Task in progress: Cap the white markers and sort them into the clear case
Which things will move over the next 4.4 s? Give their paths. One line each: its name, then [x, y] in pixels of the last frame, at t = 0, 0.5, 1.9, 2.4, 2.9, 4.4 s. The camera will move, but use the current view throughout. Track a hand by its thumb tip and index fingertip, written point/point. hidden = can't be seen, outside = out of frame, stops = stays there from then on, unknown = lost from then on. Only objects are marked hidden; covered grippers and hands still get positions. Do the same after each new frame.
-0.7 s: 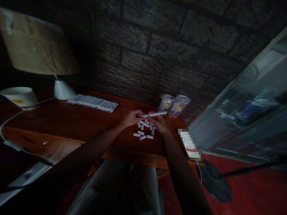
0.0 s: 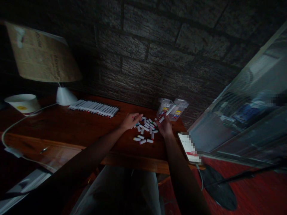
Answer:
white marker with green ends: [168, 112] [164, 113] [153, 122] [150, 120] [148, 117] [162, 120]
white marker cap with green end: [161, 120] [163, 120] hidden hidden hidden [172, 115]
white marker cap with green end: hidden hidden [139, 116] [140, 121] [140, 119] [155, 124]
left hand: [142, 116]/[141, 121] [142, 116]/[141, 121] [143, 117]/[143, 115] [146, 124]/[146, 123] [145, 119]/[145, 118] [147, 122]/[148, 113]
right hand: [164, 113]/[163, 112] [165, 112]/[161, 115] [149, 120]/[150, 119] [158, 114]/[154, 116] [156, 116]/[155, 114] [166, 114]/[167, 112]

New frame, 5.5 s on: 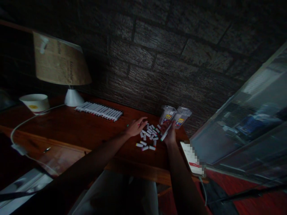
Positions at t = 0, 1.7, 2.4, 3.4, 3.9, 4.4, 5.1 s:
white marker with green ends: [167, 130] [165, 116] [163, 123] [167, 123] hidden hidden hidden
white marker cap with green end: hidden [179, 109] [182, 117] [170, 112] hidden hidden hidden
white marker cap with green end: [163, 137] [152, 122] [145, 128] [163, 134] hidden hidden hidden
right hand: [175, 119]/[169, 123] [170, 114]/[172, 108] [176, 119]/[174, 113] [166, 127]/[167, 124] unknown

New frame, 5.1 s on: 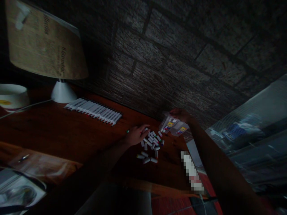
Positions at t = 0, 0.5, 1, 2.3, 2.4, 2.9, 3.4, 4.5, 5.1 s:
left hand: [149, 131]/[150, 127] [149, 131]/[150, 127] [149, 131]/[149, 127] [139, 123]/[140, 122] [139, 125]/[139, 123] [140, 128]/[138, 124] [136, 123]/[135, 121] [134, 122]/[136, 119] [134, 122]/[136, 117]
right hand: [170, 115]/[170, 113] [171, 115]/[171, 114] [175, 113]/[174, 113] [164, 135]/[162, 135] [163, 135]/[161, 135] [161, 137]/[161, 136] [161, 137]/[160, 135] [153, 162]/[155, 153] [159, 151]/[156, 151]

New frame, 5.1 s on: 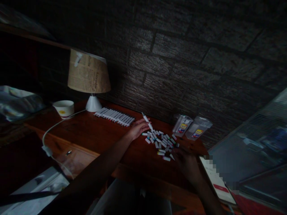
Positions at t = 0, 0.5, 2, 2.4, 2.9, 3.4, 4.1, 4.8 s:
white marker with dark tip: [148, 122] [144, 120] [154, 130] [171, 123] [183, 131] [184, 134] [183, 133] [171, 131]
left hand: [147, 123]/[149, 119] [145, 120]/[145, 118] [154, 132]/[156, 128] [153, 125]/[152, 126] [148, 124]/[146, 127] [148, 124]/[147, 127] [151, 126]/[148, 129] [162, 143]/[164, 132]
right hand: [173, 151]/[170, 151] [149, 132]/[149, 135] [158, 139]/[157, 134] [172, 129]/[168, 128] [186, 132]/[180, 133] [185, 132]/[179, 135] [185, 132]/[180, 133] [169, 136]/[169, 132]

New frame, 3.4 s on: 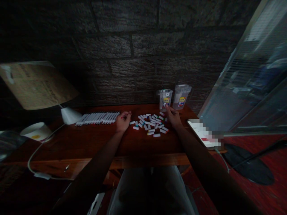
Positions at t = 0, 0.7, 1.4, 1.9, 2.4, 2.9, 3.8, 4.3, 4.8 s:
white marker with dark tip: [167, 107] [166, 107] [152, 110] [135, 106] [134, 106] [135, 107] [141, 110] [144, 115] [145, 115]
left hand: [131, 113]/[131, 116] [133, 113]/[133, 117] [149, 124]/[147, 114] [135, 114]/[136, 112] [134, 113]/[135, 112] [135, 114]/[136, 112] [139, 116]/[139, 113] [141, 119]/[142, 114] [141, 119]/[143, 114]
right hand: [166, 106]/[163, 111] [167, 106]/[165, 109] [150, 115]/[150, 112] [159, 114]/[160, 115] [158, 118]/[157, 119] [154, 117]/[154, 117] [159, 112]/[161, 110] [162, 110]/[162, 109] [163, 108]/[165, 106]

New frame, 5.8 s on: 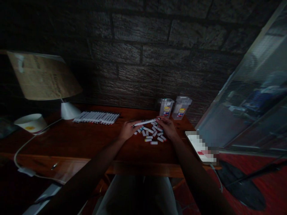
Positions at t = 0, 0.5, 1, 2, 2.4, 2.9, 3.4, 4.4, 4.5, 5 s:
white marker with dark tip: [145, 122] [147, 124] [158, 122] [156, 125] [156, 123] [152, 127] [141, 115] [152, 119] [153, 119] [159, 124]
white marker cap with purple end: hidden [140, 129] [154, 128] [151, 133] [152, 131] [150, 136] [145, 125] [146, 125] [148, 126] [153, 131]
white marker cap: [157, 119] [156, 116] [163, 114] [160, 116] [162, 115] [154, 117] [137, 106] [158, 113] [160, 111] [166, 117]
left hand: [142, 125]/[143, 122] [146, 129]/[146, 123] [148, 134]/[147, 123] [152, 140]/[154, 126] [151, 138]/[152, 127] [151, 145]/[153, 120] [147, 131]/[140, 111] [145, 129]/[147, 123] [147, 131]/[149, 124] [144, 126]/[144, 124]
right hand: [157, 120]/[157, 118] [152, 119]/[156, 111] [160, 117]/[165, 111] [163, 110]/[156, 114] [165, 110]/[160, 114] [154, 111]/[153, 118] [142, 122]/[141, 119] [155, 112]/[155, 113] [157, 112]/[157, 112] [170, 111]/[165, 119]

